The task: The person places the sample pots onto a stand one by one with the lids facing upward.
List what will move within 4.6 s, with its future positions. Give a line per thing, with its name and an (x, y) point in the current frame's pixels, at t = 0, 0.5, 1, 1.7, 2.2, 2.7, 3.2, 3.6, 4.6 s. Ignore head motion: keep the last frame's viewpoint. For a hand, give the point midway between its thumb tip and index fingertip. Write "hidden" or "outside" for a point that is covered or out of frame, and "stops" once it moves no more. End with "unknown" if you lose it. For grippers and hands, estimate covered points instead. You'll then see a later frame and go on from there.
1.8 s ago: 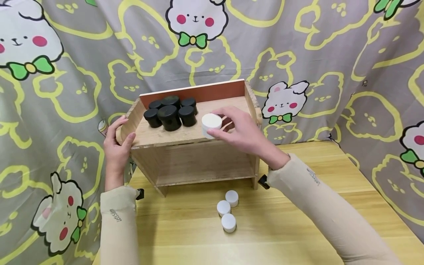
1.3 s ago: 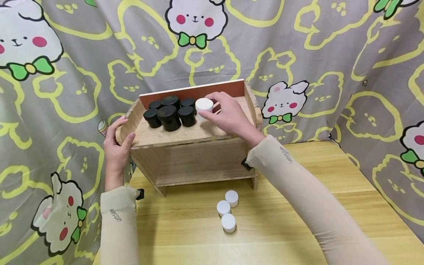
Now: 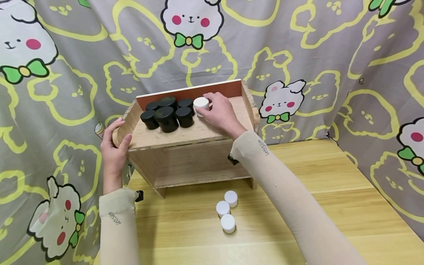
right hand: (200, 102) (199, 102) (200, 103) (200, 101) (203, 106) (212, 161) (229, 193) (232, 197) (232, 200)

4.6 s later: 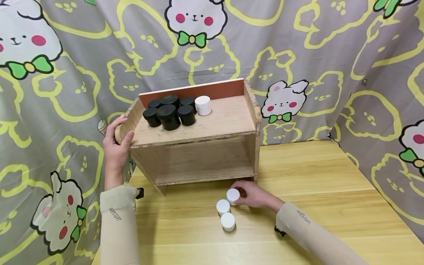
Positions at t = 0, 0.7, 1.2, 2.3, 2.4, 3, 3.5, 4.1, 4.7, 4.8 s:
small white pot: (233, 196) (234, 193) (229, 182) (209, 139) (208, 135) (206, 115) (205, 110) stops
right hand: (233, 199) (233, 196) (229, 183) (207, 139) (206, 135) (205, 112) stops

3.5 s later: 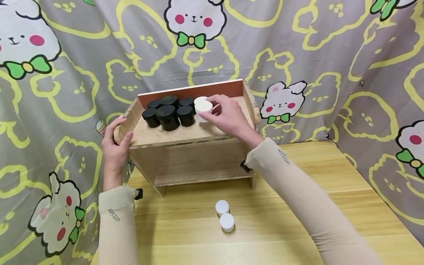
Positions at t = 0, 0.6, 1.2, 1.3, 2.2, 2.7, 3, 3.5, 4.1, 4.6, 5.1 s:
right hand: (203, 109) (203, 111) (203, 111) (203, 111) (206, 110) (219, 143) (225, 172) (227, 210) (227, 223) stops

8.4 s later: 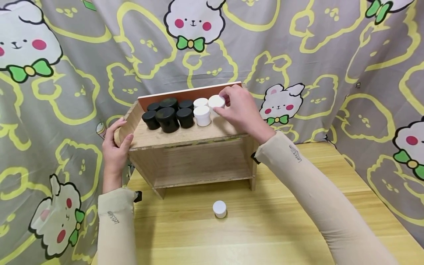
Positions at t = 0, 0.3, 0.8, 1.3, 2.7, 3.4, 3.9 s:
right hand: (217, 104) (219, 101) (217, 102) (216, 102) (214, 104) (211, 180) (216, 202)

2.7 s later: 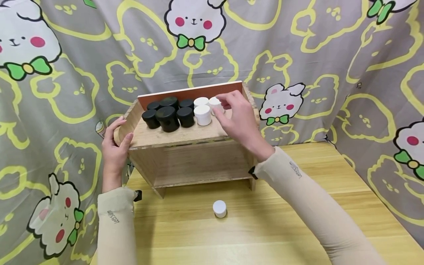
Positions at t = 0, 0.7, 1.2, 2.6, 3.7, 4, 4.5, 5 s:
small white pot: (219, 209) (219, 209) (219, 209) (219, 209) (217, 191) (217, 184) (213, 167) (213, 147)
right hand: (215, 103) (211, 180) (216, 202) (217, 212) (215, 193) (214, 186) (210, 169) (210, 147)

